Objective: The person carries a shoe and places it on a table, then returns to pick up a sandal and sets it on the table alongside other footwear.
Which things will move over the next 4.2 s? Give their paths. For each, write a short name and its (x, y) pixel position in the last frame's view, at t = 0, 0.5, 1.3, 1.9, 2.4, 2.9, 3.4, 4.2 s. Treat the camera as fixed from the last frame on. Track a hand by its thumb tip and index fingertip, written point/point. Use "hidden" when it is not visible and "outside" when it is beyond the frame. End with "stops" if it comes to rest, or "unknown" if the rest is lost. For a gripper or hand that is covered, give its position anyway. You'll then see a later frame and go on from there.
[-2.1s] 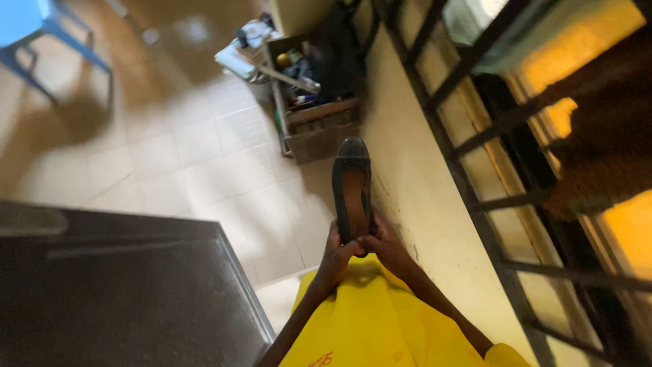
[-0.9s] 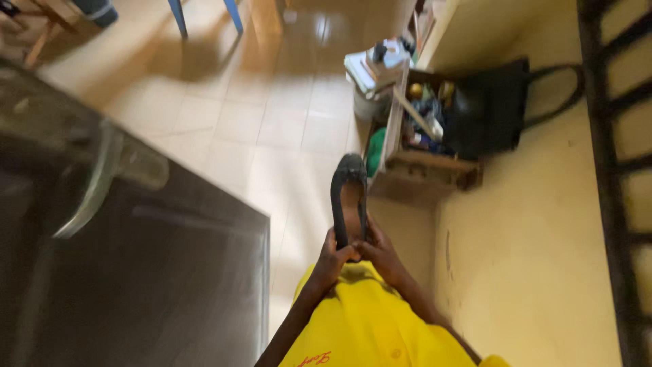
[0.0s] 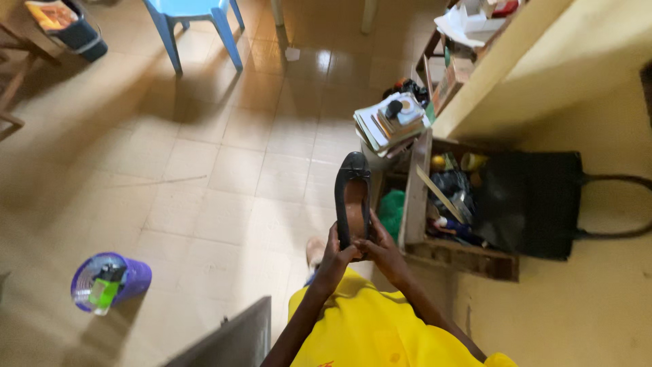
black ballet flat with bow: (352, 204) (322, 124) outside outside outside outside outside outside
left hand: (354, 248)/(347, 221) (325, 172)/(321, 155) (331, 47)/(323, 34) (330, 0)/outside outside outside outside outside
right hand: (359, 240)/(369, 208) (327, 167)/(339, 145) (334, 45)/(345, 35) outside outside outside outside outside

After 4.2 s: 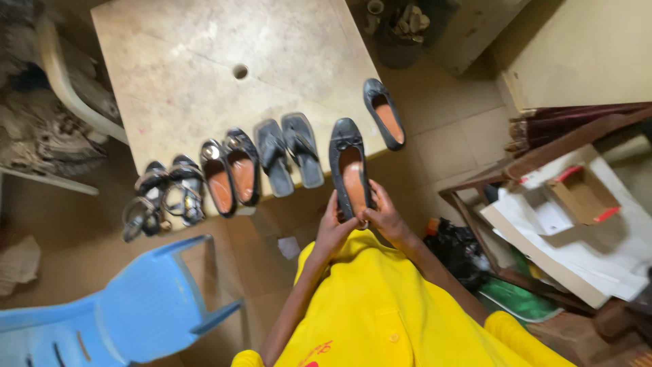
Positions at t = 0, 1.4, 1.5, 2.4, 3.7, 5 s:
black ballet flat with bow: (349, 171) (325, 125) stops
black ballet flat with bow: (384, 113) (384, 113) (384, 113) (353, 112) (347, 84) (374, 163)
left hand: (358, 219)/(342, 189) (337, 143)/(318, 135) (338, 140)/(315, 126) (363, 130)/(349, 125) (348, 121)/(349, 99) outside
right hand: (362, 212)/(365, 182) (338, 145)/(342, 130) (345, 133)/(351, 112) (364, 136)/(363, 111) (350, 133)/(358, 98) (377, 352)/outside

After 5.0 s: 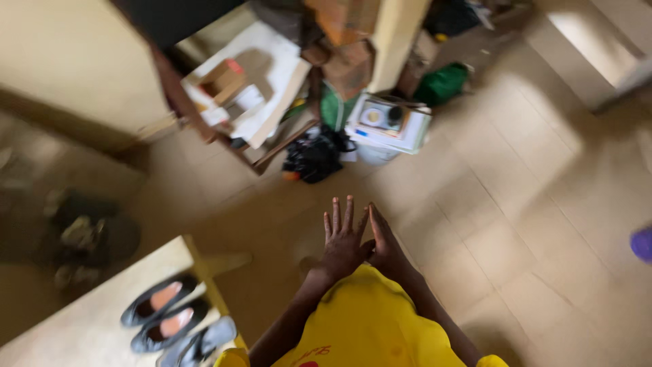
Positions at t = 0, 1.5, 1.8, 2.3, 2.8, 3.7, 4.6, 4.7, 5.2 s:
left hand: (374, 245)/(366, 207) (488, 141)/(511, 125) (543, 119)/(570, 104) (605, 90)/(648, 75) (632, 58)/outside (647, 2)/outside outside outside outside
right hand: (360, 247)/(373, 204) (489, 141)/(505, 134) (554, 116)/(569, 106) (620, 89)/outside (645, 54)/outside outside outside outside outside

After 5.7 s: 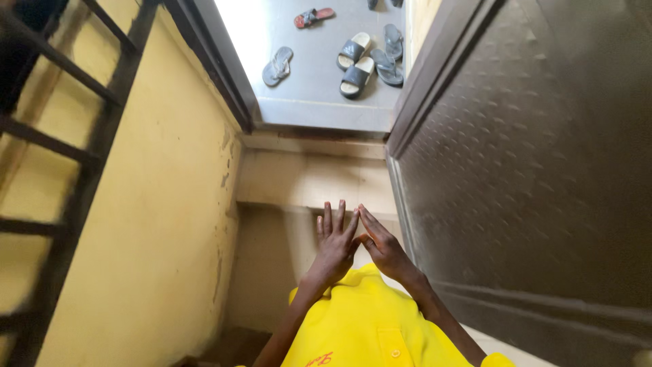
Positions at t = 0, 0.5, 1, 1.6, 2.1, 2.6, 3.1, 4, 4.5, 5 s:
left hand: (359, 241)/(357, 211) (340, 193)/(336, 167) (333, 148)/(331, 124) (350, 26)/outside (346, 8)/outside outside outside outside outside outside
right hand: (360, 239)/(361, 210) (340, 188)/(340, 164) (333, 144)/(334, 121) (352, 22)/outside outside outside outside outside outside outside

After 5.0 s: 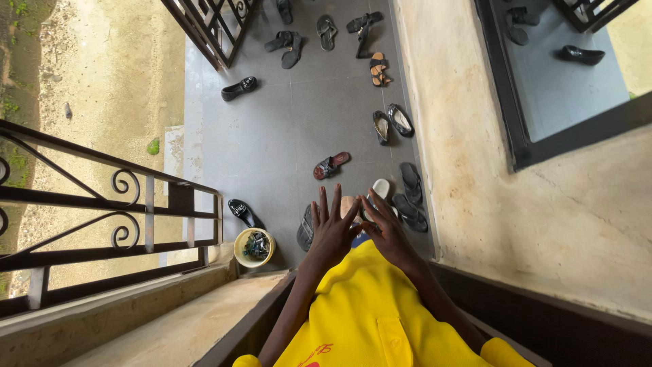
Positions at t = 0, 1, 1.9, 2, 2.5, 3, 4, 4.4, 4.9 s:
left hand: (363, 226)/(360, 195) (387, 120)/(387, 92) (350, 36)/(349, 10) (346, 31)/(345, 4) (337, 1)/outside outside outside outside outside
right hand: (361, 224)/(363, 197) (387, 120)/(390, 92) (351, 32)/(352, 7) (347, 26)/(348, 2) outside outside outside outside outside

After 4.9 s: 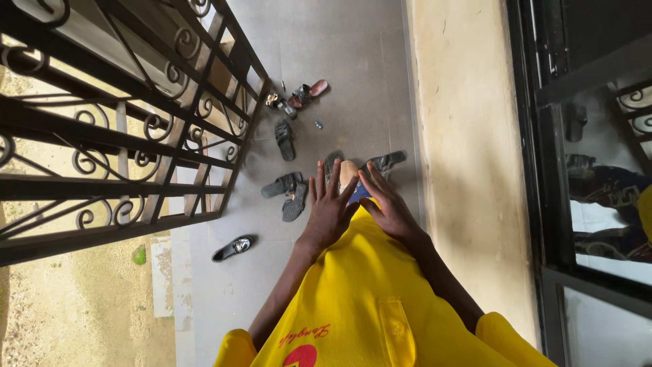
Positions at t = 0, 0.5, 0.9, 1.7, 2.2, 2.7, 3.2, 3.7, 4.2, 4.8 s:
left hand: (359, 203)/(358, 174) (375, 115)/(372, 82) (379, 88)/(375, 55) outside outside outside outside (300, 48)/(296, 63) (318, 67)/(319, 74) (310, 85)/(312, 97)
right hand: (361, 200)/(361, 170) (378, 113)/(373, 78) (381, 84)/(377, 53) outside outside outside outside (310, 26)/(315, 31) (319, 60)/(321, 59) (309, 83)/(303, 84)

